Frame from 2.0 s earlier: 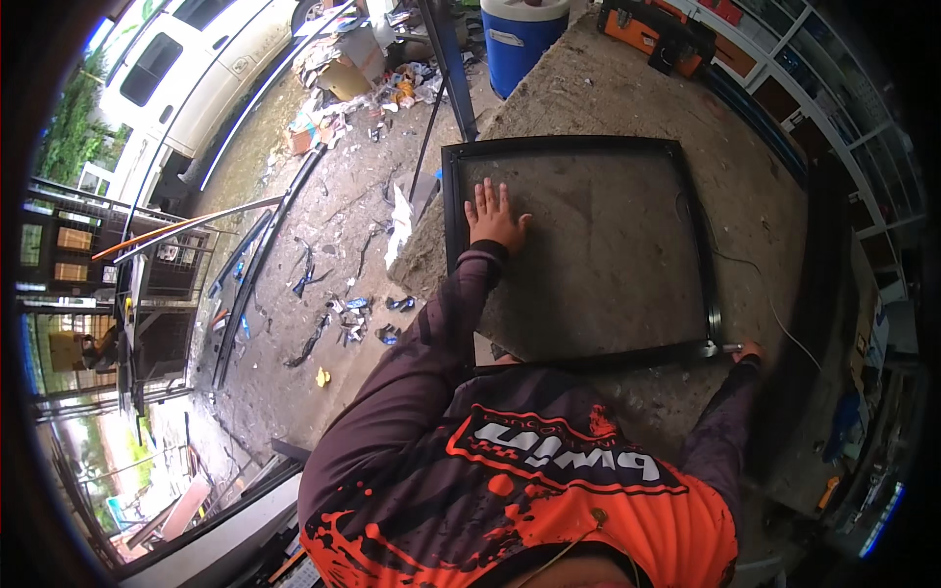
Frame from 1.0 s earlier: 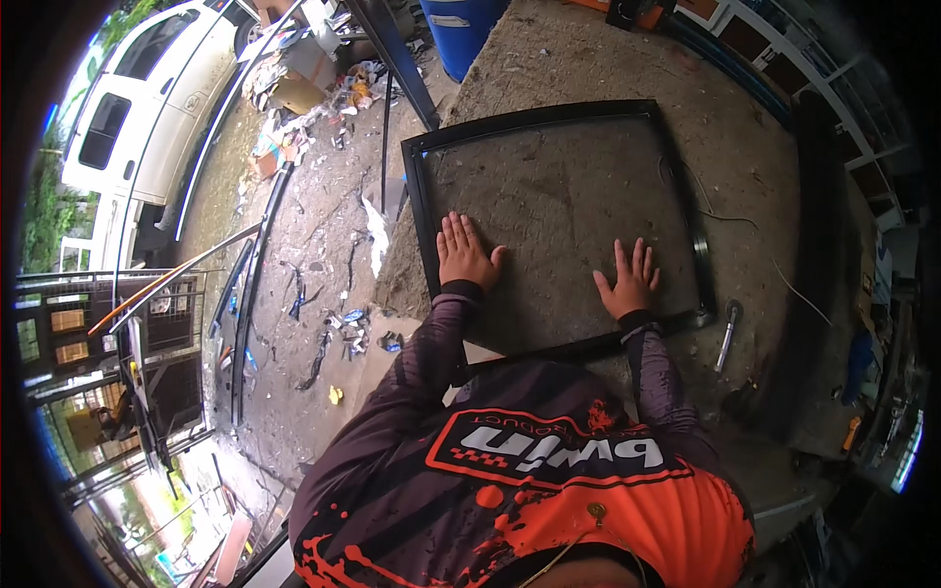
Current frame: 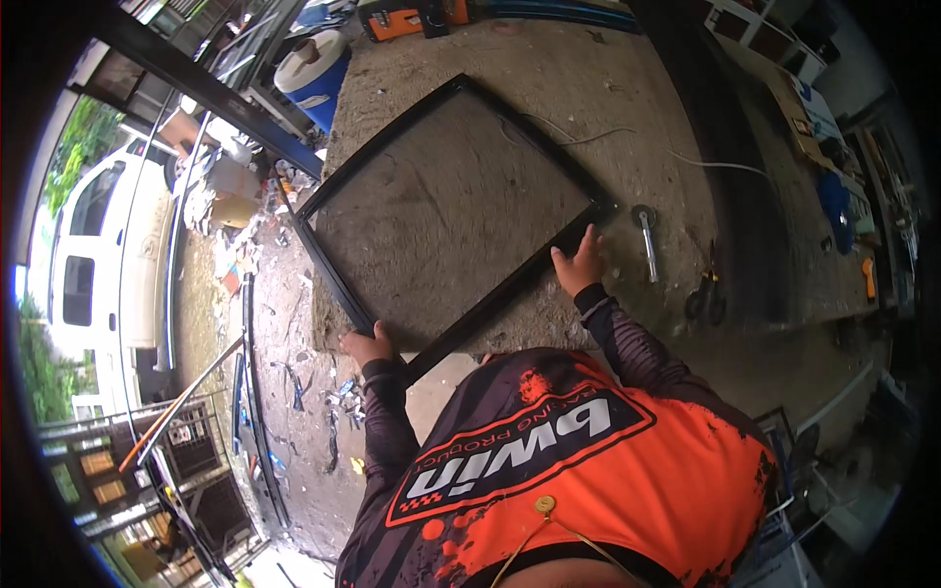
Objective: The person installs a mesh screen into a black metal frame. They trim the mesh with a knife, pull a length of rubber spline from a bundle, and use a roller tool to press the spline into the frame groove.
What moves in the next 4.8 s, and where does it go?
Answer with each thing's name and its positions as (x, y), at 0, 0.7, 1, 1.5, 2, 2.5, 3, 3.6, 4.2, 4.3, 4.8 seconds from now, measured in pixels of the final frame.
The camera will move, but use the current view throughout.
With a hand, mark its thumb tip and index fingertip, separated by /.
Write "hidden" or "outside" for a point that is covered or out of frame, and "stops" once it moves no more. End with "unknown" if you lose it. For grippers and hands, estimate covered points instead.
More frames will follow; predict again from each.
black metal frame with mesh screen: (448, 223) (430, 248) (435, 228) (464, 198) (459, 199) (452, 206) stops
spline roller with silver handle: (648, 240) (648, 240) (648, 240) (622, 243) (506, 310) (518, 319) (513, 314) (522, 296) (531, 259) (538, 239) (559, 161)
gray rubber spline cord: (610, 132) (589, 137) (673, 150) (652, 177) stops
left hand: (377, 324)/(353, 332) (397, 384)/(395, 393) (413, 347)/(412, 360) (526, 325)/(515, 322) (494, 347)/(492, 351) (505, 355)/(508, 359) (494, 352)/(486, 346) (496, 333)/(491, 326) (503, 297)/(494, 301) (507, 276)/(498, 281) (525, 189)/(512, 199)
right hand: (558, 248)/(591, 226) (583, 137)/(587, 135) (664, 150)/(677, 150) (601, 251)/(612, 255) (546, 175)/(562, 153) (546, 175)/(554, 152) (550, 175)/(559, 153) (550, 175)/(558, 153) (549, 176)/(559, 154) stops

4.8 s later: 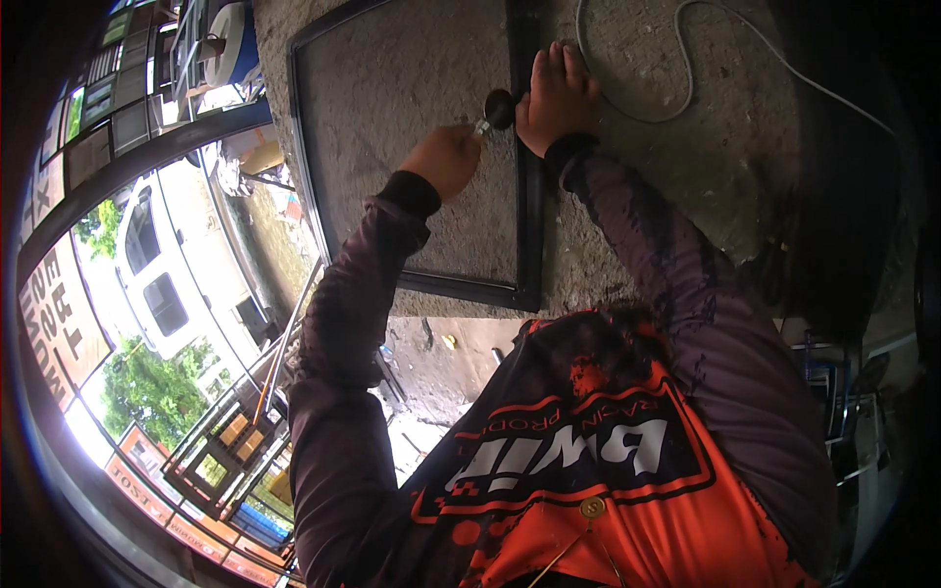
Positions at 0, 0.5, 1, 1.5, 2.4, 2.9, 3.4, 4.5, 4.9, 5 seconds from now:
spline roller with silver handle: (484, 125) outside (488, 37) (491, 88) (510, 291) (480, 310) (467, 307) (450, 285) (425, 325) (438, 332)
gray rubber spline cord: (688, 96) (688, 96) (688, 96) (688, 96) (688, 96) (679, 58) (692, 125) (442, 409) (462, 276) (469, 257)
left hand: (477, 138)/(469, 148) (466, 17)/(450, 21) (456, 12)/(443, 13) (479, 104)/(464, 116) (501, 315)/(499, 313) (489, 324)/(496, 318) (473, 321)/(483, 314) (433, 284)/(436, 273) (437, 332)/(435, 332) (448, 340)/(453, 338)
right hand: (529, 95)/(542, 52) (515, 114)/(541, 56) (515, 111)/(542, 53) (526, 91)/(543, 48) (517, 84)/(543, 37) (600, 77)/(615, 70) (591, 134)/(608, 127) (415, 253)/(417, 243) (489, 250)/(490, 249) (502, 253)/(502, 255)

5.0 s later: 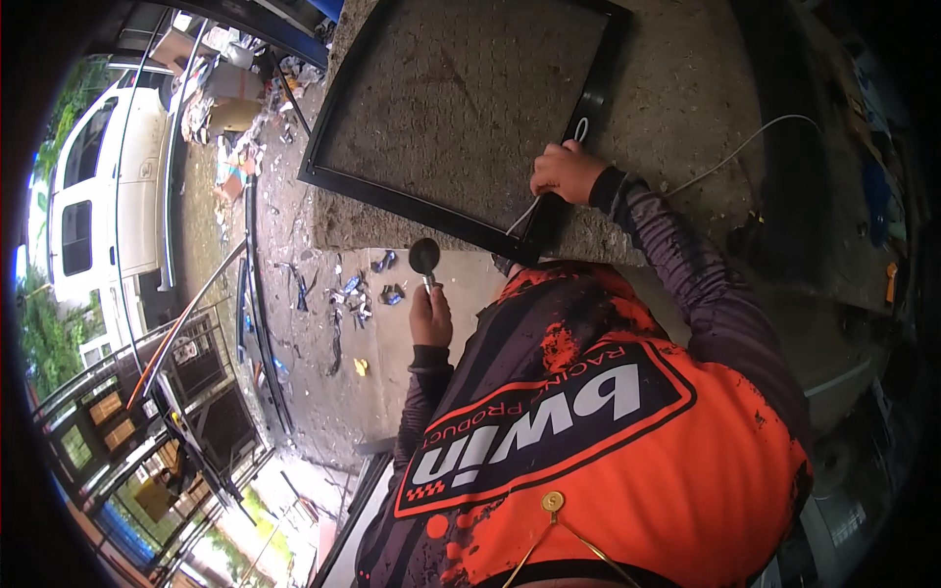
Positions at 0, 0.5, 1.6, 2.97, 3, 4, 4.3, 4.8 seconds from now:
spline roller with silver handle: (428, 278) (499, 257) (506, 252) (515, 234) (515, 241) (526, 201) (535, 178) (540, 153)
gray rubber spline cord: (582, 129) (582, 115) (575, 120) (583, 88) (583, 92) (605, 62) (611, 59) (649, 26)
left hand: (437, 289)/(440, 290) (496, 272)/(492, 273) (504, 267)/(490, 270) (514, 271)/(499, 270) (513, 273)/(498, 272) (524, 225)/(509, 224) (533, 202)/(519, 200) (540, 173)/(523, 167)
right hand: (542, 189)/(541, 191) (540, 183)/(539, 192) (583, 192)/(595, 184) (587, 46)/(584, 36) (587, 46)/(584, 36) (583, 49)/(580, 37) (584, 50)/(582, 38) (617, 29)/(605, 27)

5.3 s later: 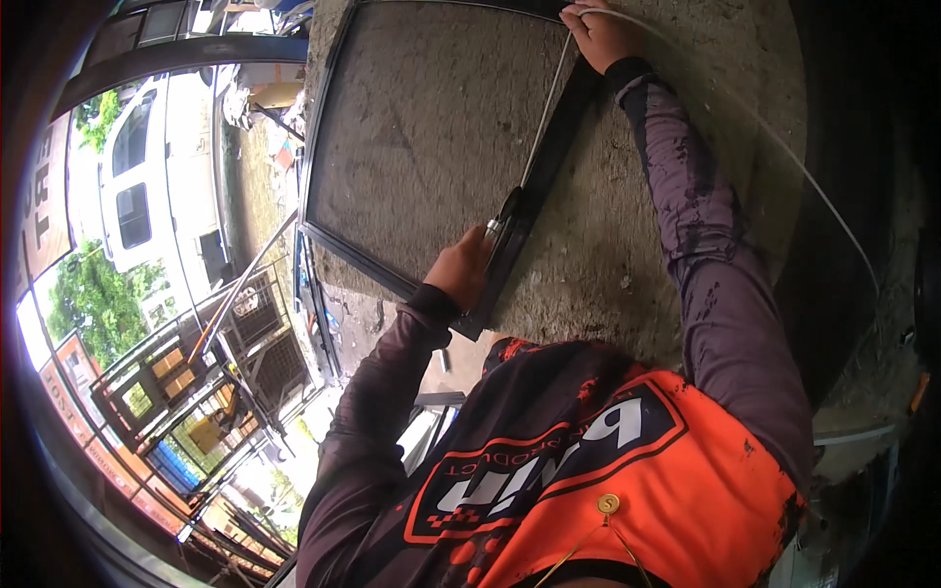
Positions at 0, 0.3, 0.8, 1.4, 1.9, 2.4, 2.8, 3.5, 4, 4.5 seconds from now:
spline roller with silver handle: (496, 228) (485, 238) (499, 210) (525, 148) (546, 96) (548, 94) (567, 57) (552, 69) (556, 67) (590, 112)
gray rubber spline cord: (570, 29) (565, 56) (554, 74) (561, 73) (562, 35) (594, 5) (605, 5) (609, 148) (608, 146) (808, 177)
left hand: (486, 246)/(482, 245) (475, 256)/(470, 262) (487, 231)/(475, 237) (513, 171)/(494, 180) (537, 116)/(512, 137) (550, 103)/(522, 118) (569, 67)/(536, 86) (547, 81)/(523, 83) (556, 84)/(539, 91) (595, 127)/(582, 114)
right hand: (563, 14)/(570, 15) (566, 10)/(573, 9) (562, 2)/(569, 4) outside/(568, 3) (557, 3)/(560, 4) (568, 4)/(573, 9) (577, 5)/(577, 6) (530, 161)/(549, 153) (529, 164)/(546, 156) (740, 134)/(727, 141)

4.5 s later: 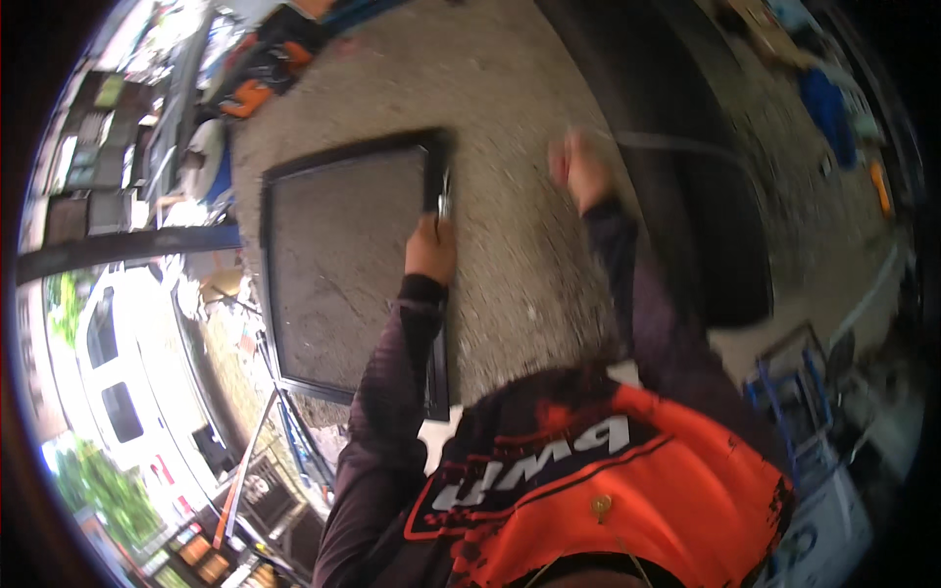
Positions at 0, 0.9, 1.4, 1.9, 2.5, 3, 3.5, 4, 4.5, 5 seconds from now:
black metal frame with mesh screen: (356, 276) (371, 313) (364, 347) (372, 298) (378, 284) (377, 287) (377, 287) (377, 287) (377, 287) (383, 313)
spline roller with silver handle: (443, 203) (556, 226) stops
gray rubber spline cord: (640, 140) (670, 115) stops
small silver knife blade: hidden hidden hidden hidden hidden hidden (800, 203) (826, 237) (481, 399) (479, 389)
left hand: (452, 212)/(443, 208) (455, 380)/(436, 361) (439, 429)/(431, 410) (387, 392)/(387, 379) (434, 404)/(424, 384) (553, 345)/(548, 321) (583, 327)/(564, 297) (567, 390)/(567, 383) (493, 403)/(506, 389) (476, 403)/(475, 393)
right hand: (558, 150)/(554, 163) (600, 315)/(621, 295) (498, 383)/(490, 361) (483, 380)/(481, 365) (598, 368)/(601, 365) (695, 336)/(698, 334) (801, 219)/(803, 208) (812, 225)/(815, 230) (531, 427)/(512, 411) (502, 377)/(505, 327)

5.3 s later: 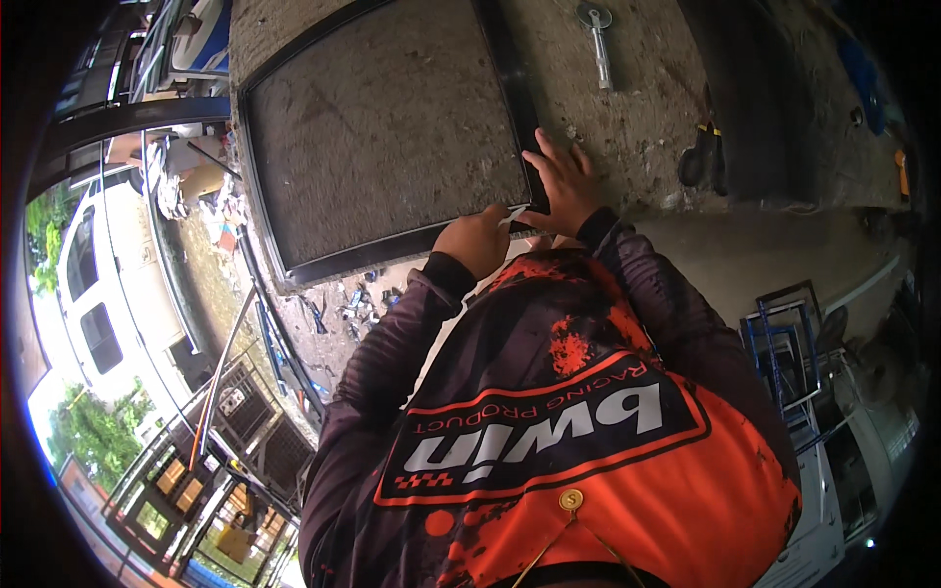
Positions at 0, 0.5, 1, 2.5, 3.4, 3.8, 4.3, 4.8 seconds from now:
small silver knife blade: (513, 215) (522, 211) (522, 210) (528, 213) (533, 215) (524, 208) (516, 223) (525, 209)
left hand: (503, 229)/(501, 217) (514, 213)/(513, 205) (513, 222)/(508, 215) (521, 231)/(514, 228) (527, 235)/(517, 233) (516, 231)/(511, 226) (509, 241)/(502, 236) (516, 229)/(508, 228)
right hand: (521, 216)/(531, 150) (517, 215)/(527, 146) (517, 217)/(527, 148) (519, 219)/(526, 145) (519, 221)/(526, 145) (517, 213)/(525, 145) (524, 198)/(524, 146) (525, 189)/(523, 147)

